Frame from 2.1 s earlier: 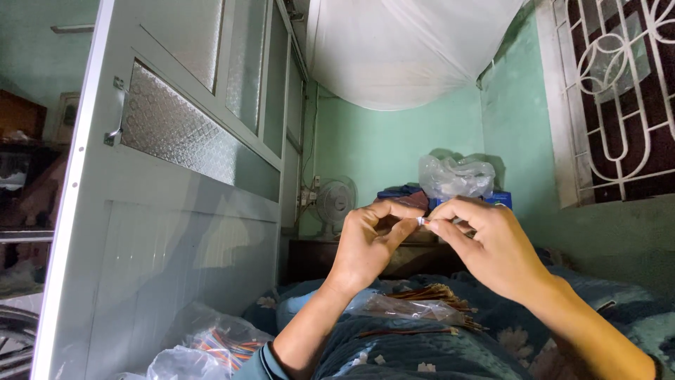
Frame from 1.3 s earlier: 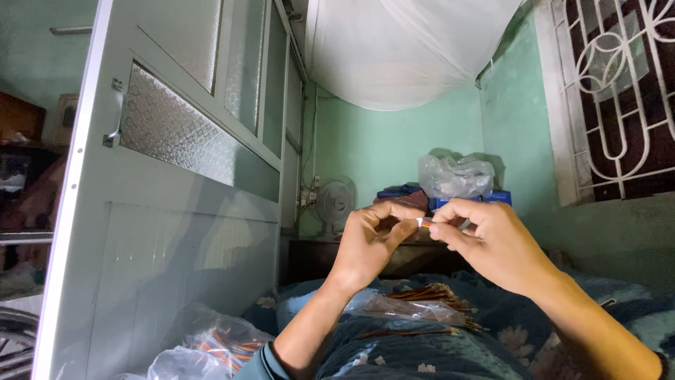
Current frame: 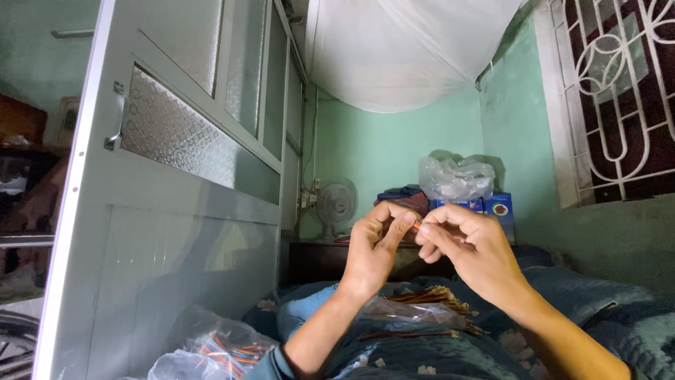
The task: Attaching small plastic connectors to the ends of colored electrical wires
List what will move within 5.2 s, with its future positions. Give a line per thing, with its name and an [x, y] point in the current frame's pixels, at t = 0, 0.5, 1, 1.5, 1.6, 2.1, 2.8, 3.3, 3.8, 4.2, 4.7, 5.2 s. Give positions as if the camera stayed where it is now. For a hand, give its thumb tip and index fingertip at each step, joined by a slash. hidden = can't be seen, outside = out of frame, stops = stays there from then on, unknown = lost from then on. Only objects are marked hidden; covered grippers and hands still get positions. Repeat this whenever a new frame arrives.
red, orange and yellow wire set: [418, 225] [273, 346] hidden hidden hidden hidden hidden hidden hidden hidden hidden hidden
red, orange and yellow wire set: hidden hidden hidden [420, 294] [415, 290] [420, 211] [390, 215] [417, 224] [435, 258] [426, 275] [423, 272] [433, 286]
left hand: [413, 213]/[419, 226] [291, 310]/[275, 326] [301, 324]/[313, 311] [406, 305]/[414, 300] [403, 304]/[407, 301] [391, 280]/[390, 277] [394, 248]/[404, 245] [410, 266]/[414, 267] [428, 304]/[430, 307] [425, 240]/[422, 236] [416, 233]/[414, 235] [420, 241]/[416, 245]
right hand: [422, 227]/[419, 235] [443, 299]/[432, 293] [439, 297]/[440, 293] [437, 297]/[444, 295] [428, 279]/[436, 287] [451, 226]/[445, 221] [410, 265]/[397, 246] [410, 260]/[404, 258] [440, 236]/[434, 233] [423, 249]/[420, 254] [420, 246]/[421, 252] [420, 254]/[427, 263]

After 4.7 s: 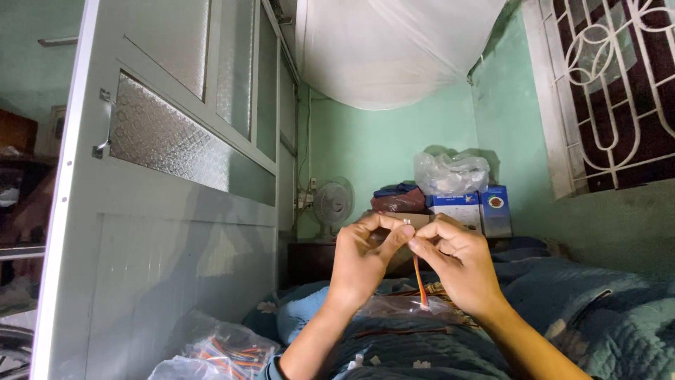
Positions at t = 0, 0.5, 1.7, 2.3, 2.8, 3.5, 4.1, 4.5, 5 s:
red, orange and yellow wire set: [418, 270] [428, 283] [426, 232] [427, 231] [428, 232] [422, 231] stops
left hand: [409, 232]/[407, 234] [413, 240]/[410, 244] [401, 367]/[417, 374] [398, 361]/[415, 363] [398, 360]/[398, 365] [403, 220]/[410, 217] stops
right hand: [414, 244]/[415, 250] [414, 253]/[421, 261] [428, 238]/[430, 241] [430, 239]/[434, 243] [431, 239]/[435, 245] [425, 239]/[429, 245] stops

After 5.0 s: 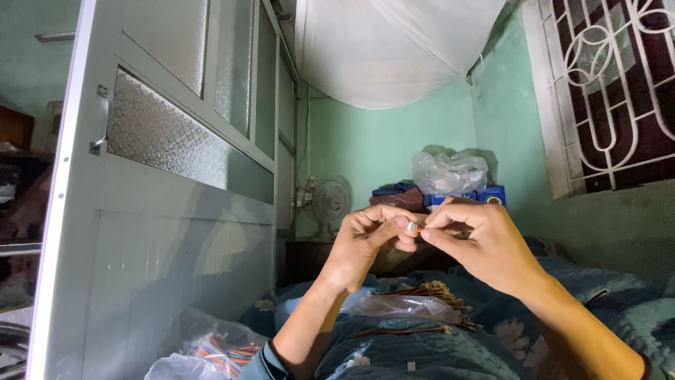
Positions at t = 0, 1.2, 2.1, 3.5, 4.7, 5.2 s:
red, orange and yellow wire set: [420, 230] [421, 222] [420, 223] [418, 223] [419, 220] [269, 341]
left hand: [406, 220]/[413, 219] [409, 225]/[417, 217] [406, 224]/[417, 217] [406, 225]/[419, 217] [414, 217]/[417, 227] [287, 301]/[282, 318]
right hand: [425, 234]/[432, 244] [432, 224]/[432, 236] [431, 228]/[429, 233] [429, 226]/[421, 233] [422, 228]/[416, 236] [425, 303]/[423, 300]

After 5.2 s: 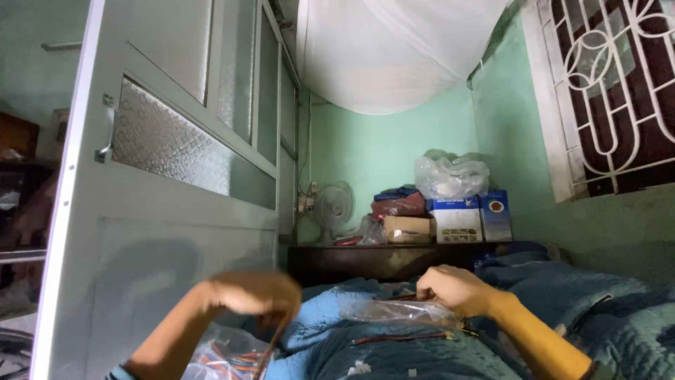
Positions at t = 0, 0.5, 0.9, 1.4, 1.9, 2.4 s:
red, orange and yellow wire set: hidden hidden [425, 291] [435, 247] [410, 211] [435, 220]
left hand: [289, 306]/[283, 323] [289, 356]/[269, 363] [404, 293]/[406, 267] [398, 304]/[400, 304] [416, 257]/[417, 252] [413, 264]/[405, 250]
right hand: [427, 308]/[425, 305] [443, 300]/[438, 300] [434, 282]/[447, 283] [450, 250]/[448, 251] [418, 238]/[412, 220] [414, 240]/[414, 243]

